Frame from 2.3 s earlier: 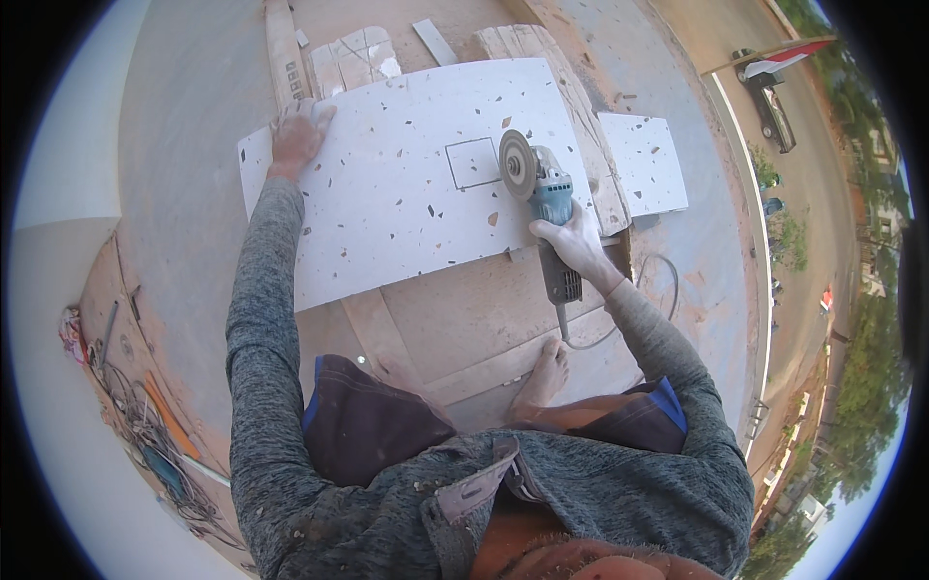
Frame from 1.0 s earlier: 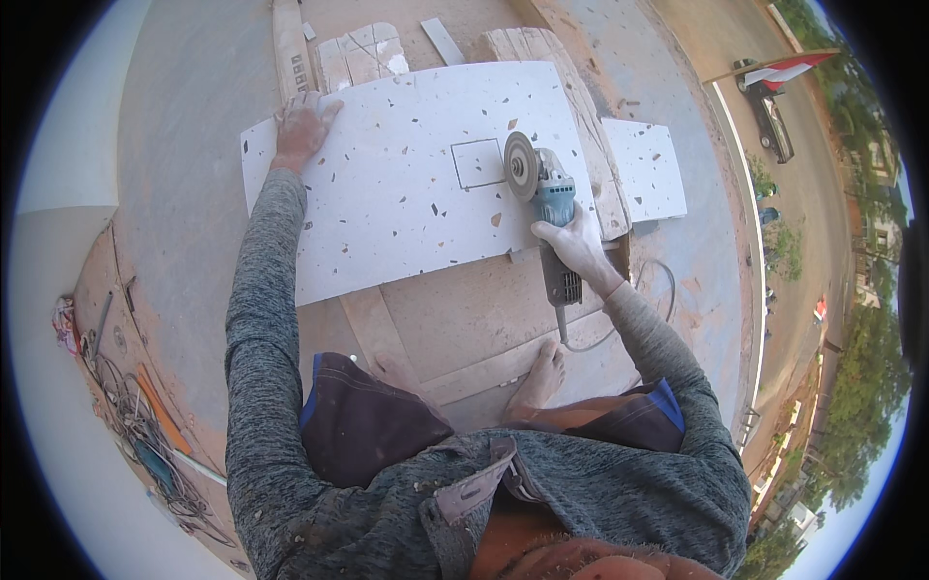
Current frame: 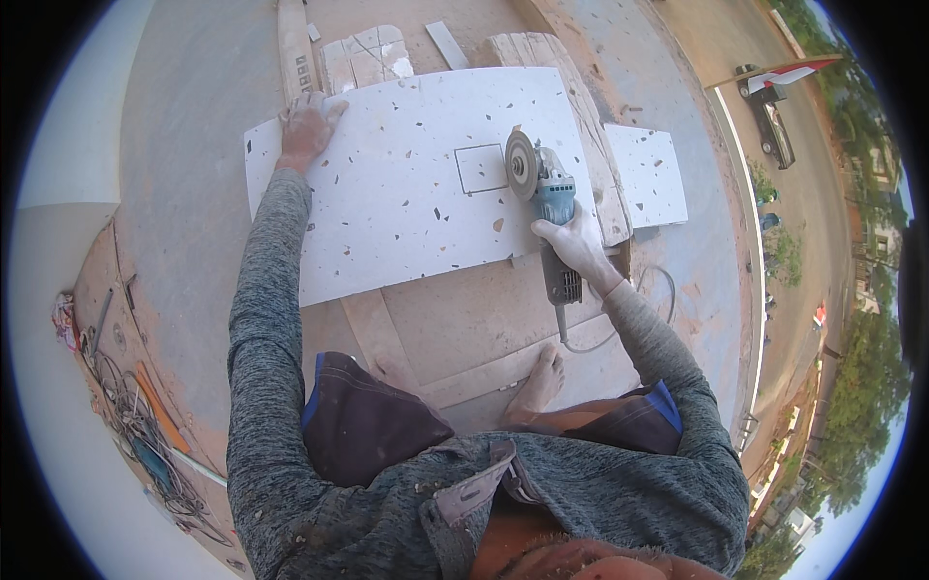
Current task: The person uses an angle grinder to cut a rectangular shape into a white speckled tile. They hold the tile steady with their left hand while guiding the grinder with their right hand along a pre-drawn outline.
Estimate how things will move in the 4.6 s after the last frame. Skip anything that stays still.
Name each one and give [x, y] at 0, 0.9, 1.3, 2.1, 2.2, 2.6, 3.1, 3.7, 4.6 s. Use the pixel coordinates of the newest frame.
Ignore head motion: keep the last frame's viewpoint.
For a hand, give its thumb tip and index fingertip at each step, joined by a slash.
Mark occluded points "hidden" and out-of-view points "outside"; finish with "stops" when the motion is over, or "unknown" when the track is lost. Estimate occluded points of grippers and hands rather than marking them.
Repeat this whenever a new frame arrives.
blue and black angle grinder: [553, 202] [552, 192] [550, 188] [550, 183] [550, 183] [549, 184] [551, 191] [553, 200] [553, 202]
right hand: [539, 226]/[550, 211] [536, 216]/[545, 201] [536, 212]/[545, 197] [537, 208]/[545, 193] [536, 207]/[545, 192] [536, 207]/[545, 193] [537, 215]/[547, 199] [538, 225]/[549, 209] [539, 227]/[550, 209]

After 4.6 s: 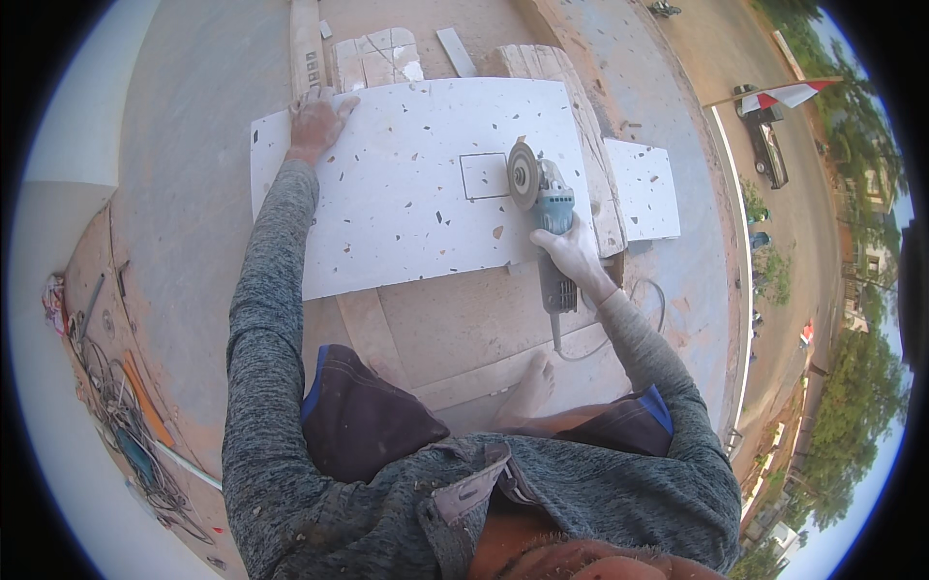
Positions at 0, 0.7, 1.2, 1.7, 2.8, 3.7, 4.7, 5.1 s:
blue and black angle grinder: [552, 212] [550, 208] [549, 206] [549, 204] [549, 205] [549, 202] [559, 194] [544, 187]
left hand: [356, 101]/[328, 90] [354, 101]/[329, 90] [354, 102]/[327, 92] [354, 101]/[328, 93] [356, 101]/[328, 89] [354, 101]/[328, 92] [333, 138]/[316, 153] [349, 169]/[330, 175]
right hand: [537, 236]/[548, 218] [536, 232]/[545, 215] [535, 230]/[543, 216] [535, 227]/[541, 214] [535, 228]/[545, 213] [535, 226]/[543, 213] [545, 216]/[551, 206] [530, 210]/[539, 199]

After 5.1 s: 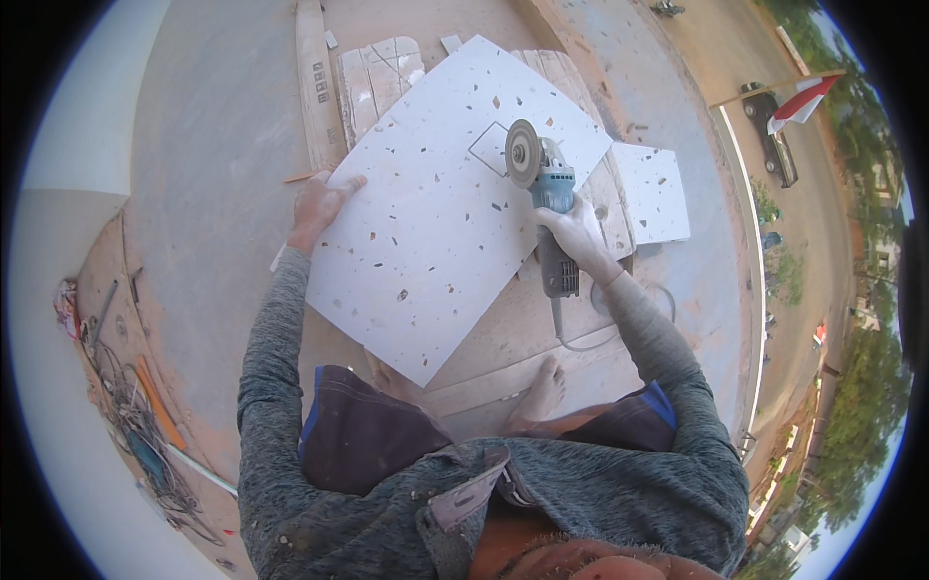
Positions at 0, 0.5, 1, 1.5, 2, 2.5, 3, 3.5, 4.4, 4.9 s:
blue and black angle grinder: [552, 191] [545, 194] [545, 197] [545, 196] [543, 189] [543, 180] [543, 172] [541, 165] stops
right hand: [538, 215]/[547, 203] [530, 217]/[543, 206] [530, 219]/[543, 206] [530, 219]/[543, 204] [529, 211]/[543, 199] [528, 202]/[545, 190] [529, 192]/[543, 184] [526, 184]/[539, 176] stops

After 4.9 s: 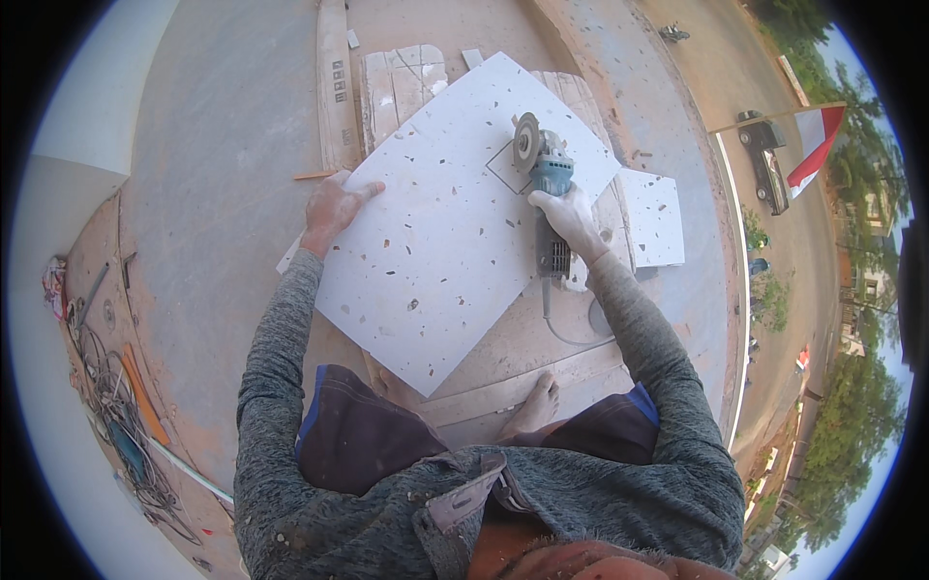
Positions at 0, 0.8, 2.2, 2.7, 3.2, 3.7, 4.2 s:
blue and black angle grinder: [550, 180] [551, 183] [555, 207] [555, 208] [554, 207] [551, 203] [549, 202]
right hand: [535, 198]/[544, 194] [536, 202]/[546, 198] [539, 226]/[551, 218] [539, 230]/[551, 219] [539, 228]/[551, 217] stops

